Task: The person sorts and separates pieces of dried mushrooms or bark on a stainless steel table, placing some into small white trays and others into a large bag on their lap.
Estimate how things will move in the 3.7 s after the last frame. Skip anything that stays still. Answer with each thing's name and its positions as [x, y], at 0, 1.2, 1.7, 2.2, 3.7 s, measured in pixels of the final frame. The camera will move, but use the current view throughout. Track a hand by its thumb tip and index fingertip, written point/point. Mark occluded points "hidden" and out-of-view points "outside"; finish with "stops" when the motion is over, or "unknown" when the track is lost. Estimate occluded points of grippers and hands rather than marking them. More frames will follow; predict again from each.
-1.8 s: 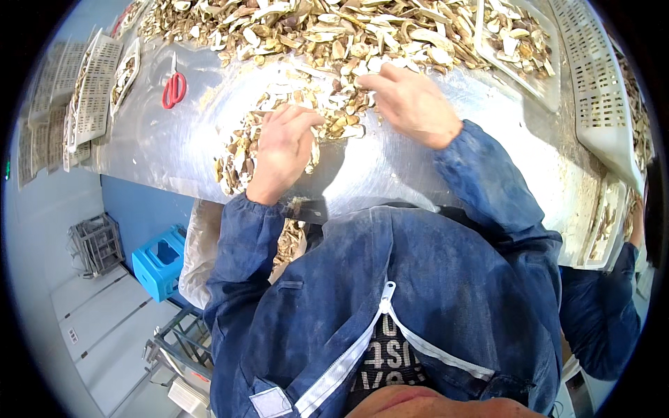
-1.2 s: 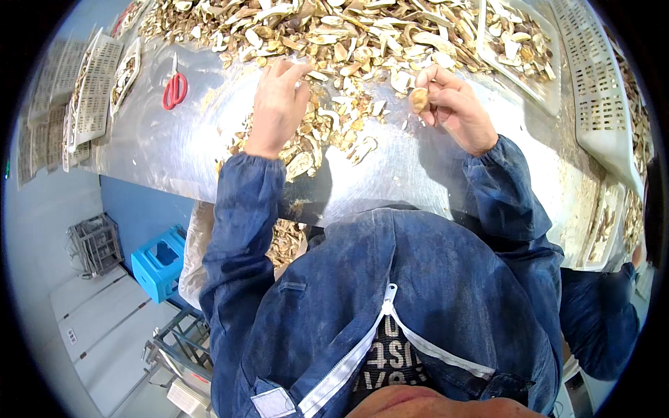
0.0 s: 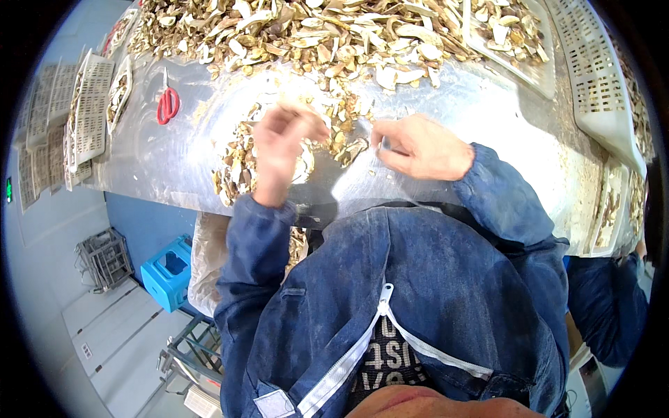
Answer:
left hand: [310, 118]/[311, 115] [303, 107]/[302, 98] [307, 98]/[305, 98] [316, 83]/[328, 80] [332, 76]/[330, 67]
right hand: [385, 152]/[382, 144] [392, 104]/[382, 92] [358, 78]/[358, 72] [361, 103]/[363, 96] [364, 60]/[366, 52]

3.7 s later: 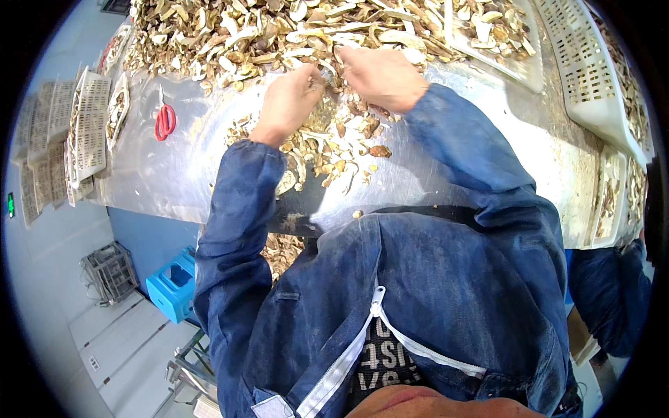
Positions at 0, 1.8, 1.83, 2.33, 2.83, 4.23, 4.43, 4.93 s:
left hand: [321, 87]/[318, 78] [344, 89]/[339, 80] [343, 89]/[338, 82] outside [393, 89]/[390, 77] [336, 130]/[332, 127] [353, 124]/[351, 118] [295, 116]/[294, 117]
right hand: [350, 69]/[352, 61] [403, 87]/[398, 79] [406, 84]/[401, 77] outside [413, 61]/[404, 46] [388, 116]/[386, 103] [394, 118]/[394, 108] [408, 83]/[395, 81]

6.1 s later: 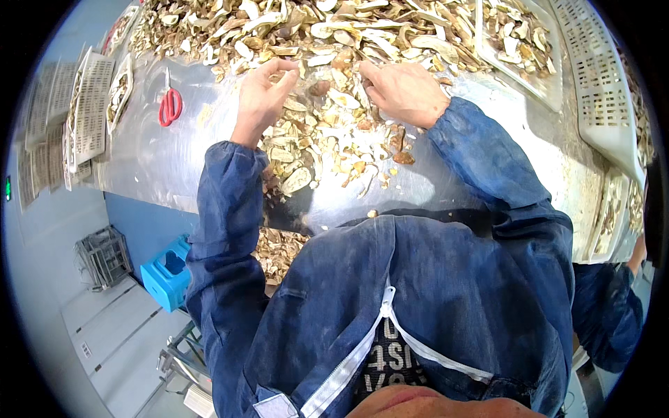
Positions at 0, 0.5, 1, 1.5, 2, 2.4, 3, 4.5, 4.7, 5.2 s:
handful of pale mushroom slices: hidden hidden [277, 90] [284, 75] [289, 63] [259, 86] [279, 96] [331, 71] [359, 50] [522, 22]
handful of brown mushroom pieces: hidden hidden hidden hidden [349, 62] [356, 60] [368, 56] [441, 79] [482, 80] hidden
left hand: [301, 77]/[304, 76] [333, 97]/[331, 89] [286, 81]/[292, 85] [338, 80]/[324, 77] [309, 61]/[307, 61] [273, 71]/[282, 75] [295, 77]/[301, 81] [348, 73]/[348, 66] [374, 33]/[379, 33] [528, 36]/[514, 38]
right hand: [373, 85]/[376, 78] [372, 85]/[372, 85] [389, 74]/[389, 86] [359, 93]/[366, 87] [367, 56]/[358, 61] [364, 50]/[358, 47] [370, 57]/[365, 66] [443, 77]/[444, 84] [485, 83]/[490, 84] [528, 123]/[536, 122]

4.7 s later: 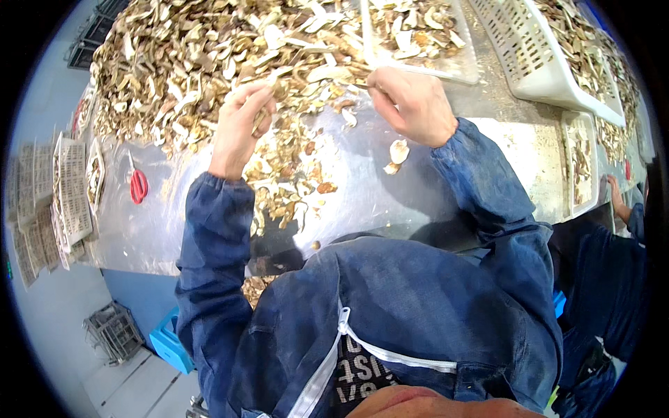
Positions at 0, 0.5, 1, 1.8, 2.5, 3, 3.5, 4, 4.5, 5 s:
round white mushroom slice: [398, 150] [398, 150] [398, 150] [398, 150] [398, 150] [398, 150] [290, 177] stops
pointed white mushroom slice: hidden [414, 95] [358, 117] [390, 175] [390, 175] [390, 175] [308, 194] [314, 201] stops
handful of pale mushroom slices: [261, 104] [400, 11] hidden hidden hidden hidden hidden hidden hidden hidden
small orange mushroom piece: hidden hidden hidden hidden [424, 37] [375, 127] hidden hidden hidden hidden
left hand: [268, 86]/[275, 82] [407, 22]/[400, 30] [356, 121]/[365, 114] [379, 146]/[381, 141] [348, 197]/[353, 190] [360, 227]/[365, 211] [296, 231]/[297, 220] [273, 170]/[272, 165] [262, 204]/[261, 200] [297, 209]/[294, 205]
right hand: [375, 90]/[380, 89] [434, 108]/[439, 104] [411, 35]/[406, 23] [442, 50]/[439, 47] [426, 42]/[429, 29] [417, 107]/[398, 87] [334, 179]/[312, 157] [318, 145]/[314, 139] [304, 187]/[301, 181] [330, 179]/[326, 173]

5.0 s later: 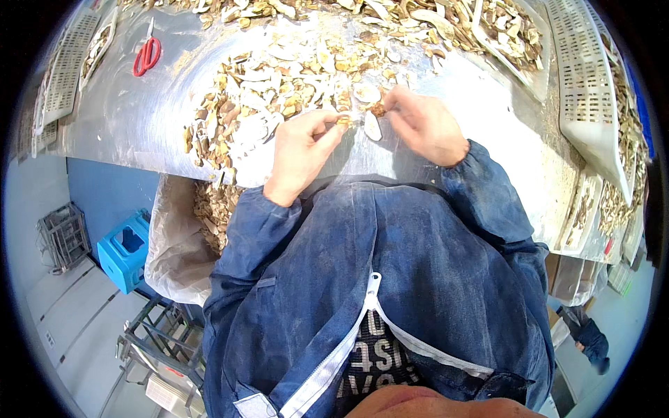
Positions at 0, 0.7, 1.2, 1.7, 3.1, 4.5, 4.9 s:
small heap of dried mushroom scraps: [277, 94] [277, 94] [277, 94] [277, 94] [245, 113] [226, 111] [238, 110]
handful of orange-brown mushroom bits: [343, 121] hidden hidden [329, 170] [271, 185] hidden hidden
left hand: [340, 129]/[339, 124] [362, 152]/[372, 157] [355, 157]/[369, 162] [331, 134]/[353, 148] [258, 160]/[269, 137] [193, 145]/[191, 136] [195, 141]/[191, 139]
right hand: [394, 112]/[393, 105] [394, 114]/[391, 103] [391, 124]/[392, 113] [365, 104]/[364, 95] [245, 105]/[237, 102] [242, 114]/[232, 104] [263, 75]/[259, 74]

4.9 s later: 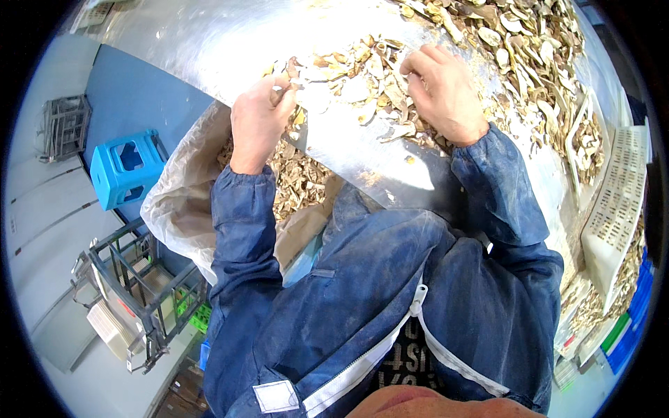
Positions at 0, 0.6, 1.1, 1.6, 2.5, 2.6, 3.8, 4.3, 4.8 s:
small heap of dried mushroom scraps: [366, 92] [331, 88] [393, 95] [393, 95] [393, 95] [393, 95] [393, 95] [393, 95] [379, 93]
handful of orange-brown mushroom bits: hidden hidden hidden [246, 96] [526, 167] [541, 164] hidden hidden hidden
left hand: [291, 94]/[285, 89] [263, 84]/[262, 76] [279, 80]/[276, 77] [250, 72]/[265, 64] [516, 154]/[521, 150] [506, 134]/[515, 131] [356, 16]/[373, 28] [361, 13]/[378, 20] [432, 51]/[449, 54]
right hand: [412, 77]/[407, 72] [386, 92]/[365, 76] [512, 145]/[504, 131] [516, 178]/[514, 162] [543, 153]/[528, 150] [552, 149]/[537, 149] [492, 89]/[490, 76] [582, 160]/[572, 130] [431, 149]/[447, 84]

